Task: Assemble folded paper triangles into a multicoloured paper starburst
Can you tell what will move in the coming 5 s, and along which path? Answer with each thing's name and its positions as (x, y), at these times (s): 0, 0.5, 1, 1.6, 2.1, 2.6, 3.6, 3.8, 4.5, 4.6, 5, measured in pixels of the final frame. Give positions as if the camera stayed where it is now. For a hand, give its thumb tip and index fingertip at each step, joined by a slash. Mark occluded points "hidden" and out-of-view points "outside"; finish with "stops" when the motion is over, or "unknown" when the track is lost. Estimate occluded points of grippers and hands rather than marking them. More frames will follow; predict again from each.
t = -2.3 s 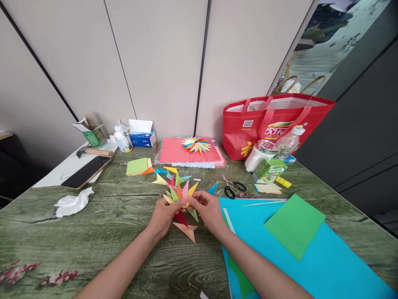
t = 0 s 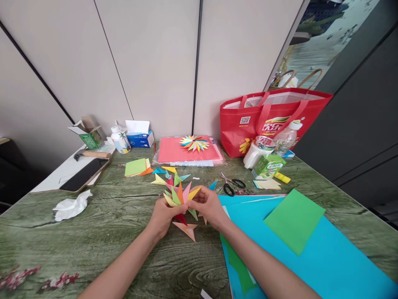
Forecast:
right hand: (187, 203)/(190, 196) (189, 203)/(189, 198) (191, 197)/(191, 199) (191, 196)/(193, 201) (191, 195)/(193, 200) (191, 195)/(193, 200) (188, 204)/(188, 196) (188, 204)/(188, 195) (188, 201)/(187, 198) stops

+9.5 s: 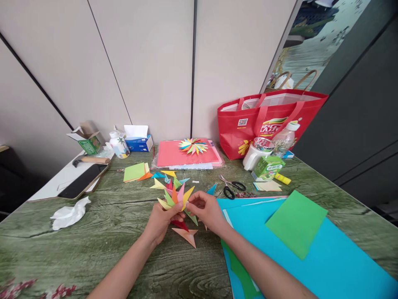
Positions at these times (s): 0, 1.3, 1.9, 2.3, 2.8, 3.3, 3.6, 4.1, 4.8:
right hand: (187, 206)/(189, 205) (188, 207)/(188, 208) (190, 207)/(189, 217) (189, 207)/(186, 214) (190, 209)/(188, 217) (190, 210)/(187, 216) (188, 208)/(186, 214) (188, 210)/(185, 214) (192, 206)/(189, 209)

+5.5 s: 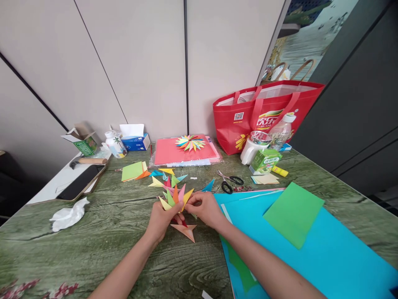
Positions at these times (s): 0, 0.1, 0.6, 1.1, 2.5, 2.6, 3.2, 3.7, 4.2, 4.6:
partly assembled multicoloured paper starburst: (177, 199) (177, 199) (177, 199) (177, 199) (176, 199) (176, 199) (175, 198) (163, 191) stops
white tape backing strip: hidden hidden hidden hidden hidden hidden hidden (197, 242) (202, 266) (202, 266)
left hand: (185, 203)/(183, 212) (186, 204)/(183, 213) (186, 203)/(183, 213) (186, 206)/(184, 211) (186, 205)/(183, 209) (185, 204)/(182, 209) (183, 203)/(182, 206) (173, 194)/(174, 192) (176, 197)/(176, 193) (176, 197)/(174, 194)
right hand: (188, 206)/(186, 212) (189, 206)/(187, 213) (189, 206)/(188, 211) (187, 205)/(186, 208) (189, 206)/(188, 211) (190, 205)/(190, 211) (185, 199)/(189, 201) (194, 222)/(192, 231) (194, 198)/(195, 197) (202, 218)/(199, 204)

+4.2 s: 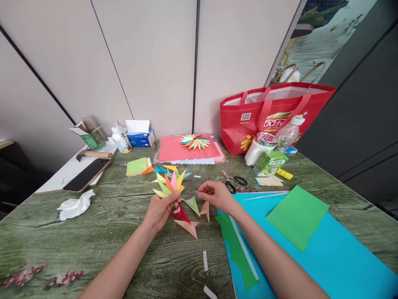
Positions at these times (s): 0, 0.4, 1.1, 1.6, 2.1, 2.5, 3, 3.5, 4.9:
partly assembled multicoloured paper starburst: (170, 186) (169, 186) (175, 190) stops
peach folded paper triangle: (205, 210) (206, 209) (198, 192) (194, 189) (193, 190) (192, 190) (190, 189) (193, 185) (190, 187)
left hand: (181, 193)/(181, 190) (181, 193)/(179, 190) (185, 197)/(184, 198) (186, 197)/(184, 198) (187, 198)/(184, 198) (187, 197)/(184, 196) stops
right hand: (198, 195)/(199, 194) (205, 216)/(202, 202) (197, 198)/(195, 188) (196, 193)/(194, 186) (194, 193)/(194, 185) (193, 193)/(195, 185) (191, 198)/(191, 191) (194, 191)/(195, 189) (190, 197)/(189, 195)

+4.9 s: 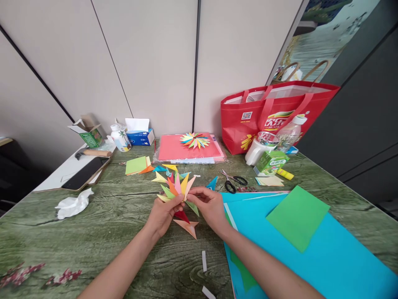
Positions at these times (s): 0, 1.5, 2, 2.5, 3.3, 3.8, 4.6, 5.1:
peach folded paper triangle: (189, 187) (191, 188) (190, 195) (189, 196) (194, 192) (196, 189) (191, 187) (192, 188)
left hand: (184, 196)/(183, 193) (184, 197)/(183, 196) (184, 196)/(182, 196) (182, 195)/(181, 195) (188, 202)/(187, 200) (188, 199)/(189, 202) (186, 197)/(185, 194) (187, 197)/(185, 195)
right hand: (189, 196)/(189, 194) (187, 198)/(192, 196) (189, 195)/(190, 196) (186, 199)/(189, 196) (188, 198)/(191, 193) (190, 194)/(194, 195) (191, 194)/(196, 191) (190, 197)/(191, 195)

